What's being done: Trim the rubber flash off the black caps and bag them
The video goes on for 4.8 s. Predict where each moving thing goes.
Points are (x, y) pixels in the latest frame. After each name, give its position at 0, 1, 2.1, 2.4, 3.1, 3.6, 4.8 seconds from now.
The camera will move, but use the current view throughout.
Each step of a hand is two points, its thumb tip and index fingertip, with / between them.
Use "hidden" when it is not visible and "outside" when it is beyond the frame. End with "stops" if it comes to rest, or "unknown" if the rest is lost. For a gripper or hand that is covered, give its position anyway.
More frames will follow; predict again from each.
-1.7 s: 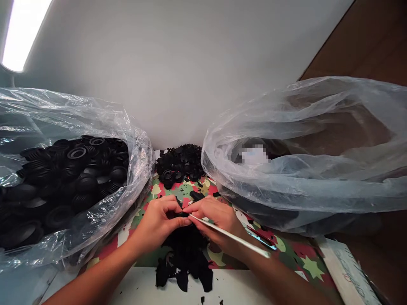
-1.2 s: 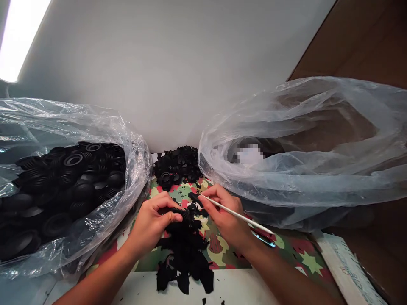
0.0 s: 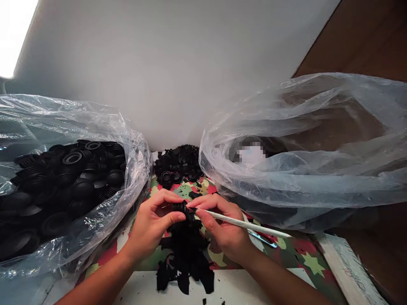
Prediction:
white-handled trimming knife: (240, 224) (245, 225) (243, 242) (226, 249) (247, 232) (230, 257) (236, 203)
black ribbed rubber cap: (180, 209) (181, 214) (179, 215) (181, 215) (180, 216) (175, 220) (185, 207)
left hand: (187, 214)/(182, 206) (187, 218)/(181, 212) (185, 214)/(185, 216) (189, 216)/(187, 217) (191, 223)/(182, 219) (185, 224)/(180, 225) (183, 204)/(185, 199)
right hand: (198, 210)/(197, 217) (201, 213)/(201, 223) (196, 218)/(193, 224) (198, 207)/(193, 216) (199, 210)/(199, 219) (189, 227)/(185, 233) (203, 193)/(206, 204)

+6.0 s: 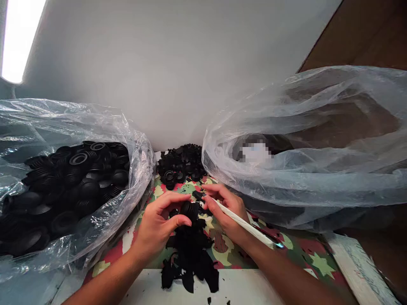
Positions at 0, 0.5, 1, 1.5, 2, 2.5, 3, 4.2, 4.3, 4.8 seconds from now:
white-handled trimming knife: (242, 222) (242, 252) (263, 262) (273, 277) (236, 259) (233, 259) (232, 259) (221, 261) (205, 242) (207, 228)
black ribbed rubber cap: (186, 210) (185, 212) (193, 213) (193, 222) (191, 222) (191, 224) (192, 224) (189, 211) (183, 203) (188, 199)
metal thread snips: (268, 237) (268, 237) (251, 232) (236, 227) (203, 222) (201, 225) (201, 224) (258, 244) stops
left hand: (194, 218)/(189, 198) (196, 216)/(193, 201) (197, 209)/(201, 205) (202, 228)/(204, 217) (198, 228)/(202, 219) (199, 229)/(203, 225) (197, 229)/(202, 227) (189, 217)/(177, 179) (184, 211)/(166, 174) (182, 202)/(186, 187)
right hand: (205, 196)/(201, 193) (203, 218)/(200, 222) (251, 226)/(239, 221) (240, 222)/(230, 213) (210, 226)/(199, 212) (210, 226)/(197, 214) (210, 226)/(197, 215) (190, 228)/(189, 201) (183, 212)/(182, 191) (189, 207)/(187, 191)

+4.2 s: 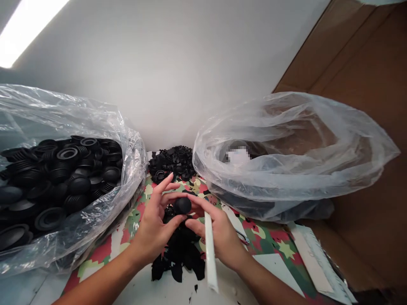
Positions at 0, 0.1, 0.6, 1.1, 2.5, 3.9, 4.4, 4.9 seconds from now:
white-handled trimming knife: (210, 248) (196, 233) (198, 220) (203, 231) (210, 236) (227, 210) (179, 230) (188, 260)
black ribbed rubber cap: (182, 206) (177, 198) (181, 195) hidden hidden hidden hidden hidden
black ribbed rubber cap: hidden hidden hidden hidden (173, 213) (174, 205) (178, 211) (176, 214)
left hand: (182, 211)/(172, 176) (178, 205)/(162, 171) (175, 198)/(179, 185) (67, 162)/(67, 159) (185, 219)/(177, 191) (182, 209)/(179, 198) (180, 217)/(188, 205) (175, 211)/(178, 214)
right hand: (183, 220)/(182, 198) (176, 207)/(176, 188) (182, 202)/(181, 187) (181, 212)/(183, 216) (183, 214)/(182, 219) (202, 195)/(194, 194) (186, 207)/(183, 213) (190, 218)/(185, 229)

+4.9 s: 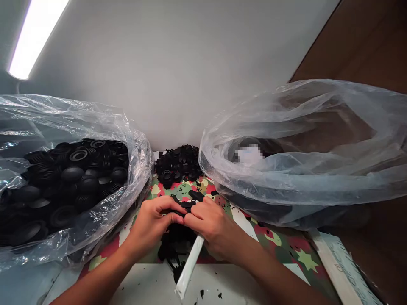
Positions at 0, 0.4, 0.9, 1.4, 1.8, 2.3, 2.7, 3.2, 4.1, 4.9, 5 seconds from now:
white-handled trimming knife: (191, 263) (195, 223) (214, 211) (203, 246) (182, 253) (247, 198) (235, 235) (230, 245) hidden (192, 253) (206, 245)
black ribbed rubber cap: (180, 215) (175, 202) (183, 209) (179, 213) (178, 215) (179, 214) (182, 212) (178, 214) (182, 208) stops
left hand: (179, 211)/(182, 215) (178, 205)/(176, 196) (187, 217)/(187, 202) (185, 212)/(186, 212) (181, 213)/(186, 216) (181, 213)/(185, 215) (177, 208)/(183, 213) (176, 210)/(183, 214) (185, 215)/(185, 198) (185, 209)/(181, 202) (184, 209)/(180, 200)
right hand: (194, 220)/(189, 230) (189, 209)/(196, 222) (188, 209)/(194, 219) (193, 210)/(186, 207) (193, 212)/(186, 224) (224, 184)/(209, 202) (194, 213)/(195, 217) (191, 217)/(191, 224) unknown

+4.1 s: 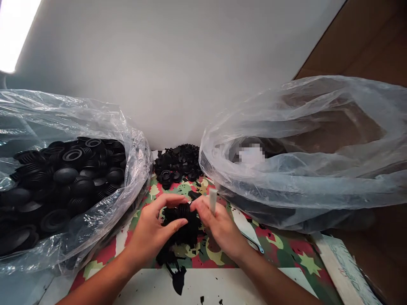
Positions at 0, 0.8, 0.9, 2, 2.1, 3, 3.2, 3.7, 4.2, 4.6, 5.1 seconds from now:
white-handled trimming knife: hidden (192, 261) (208, 253) (174, 265) (170, 294) (215, 204) (218, 204) (241, 205) (239, 252) (234, 254) (229, 261)
black ribbed rubber cap: (181, 212) (185, 210) (182, 210) (176, 218) (151, 192) (182, 213) (181, 213) (178, 211) (179, 213) (176, 215) (176, 215)
left hand: (185, 219)/(185, 201) (184, 213)/(181, 205) (184, 213)/(179, 203) (177, 203)/(177, 210) (160, 186)/(161, 196) (190, 222)/(187, 206) (187, 221)/(185, 205) (176, 210)/(177, 209) (173, 209)/(177, 211) stops

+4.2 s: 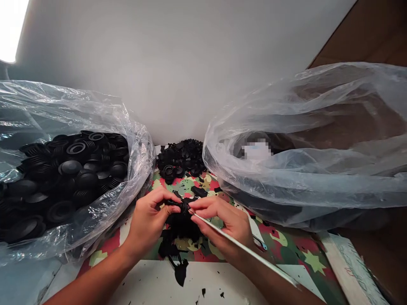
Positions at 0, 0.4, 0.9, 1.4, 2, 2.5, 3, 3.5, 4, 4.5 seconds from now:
white-handled trimming knife: (243, 247) (237, 249) (232, 255) (238, 246) (233, 248) (230, 250) (216, 245) (196, 181) (203, 195) (198, 191)
left hand: (176, 203)/(180, 205) (175, 206)/(182, 208) (176, 206)/(181, 208) (179, 206)/(181, 208) (178, 205)/(181, 208) (176, 206)/(180, 209) (173, 203)/(177, 207) (86, 158)/(95, 152) (178, 208)/(185, 198) (179, 218)/(185, 204)
right hand: (195, 216)/(195, 220) (193, 215)/(192, 224) (193, 212)/(192, 224) (204, 202)/(201, 211) (193, 213)/(192, 223) (192, 212)/(193, 223) (197, 203)/(190, 209) (189, 178)/(190, 183) (195, 180)/(191, 184) (192, 183)/(190, 190)

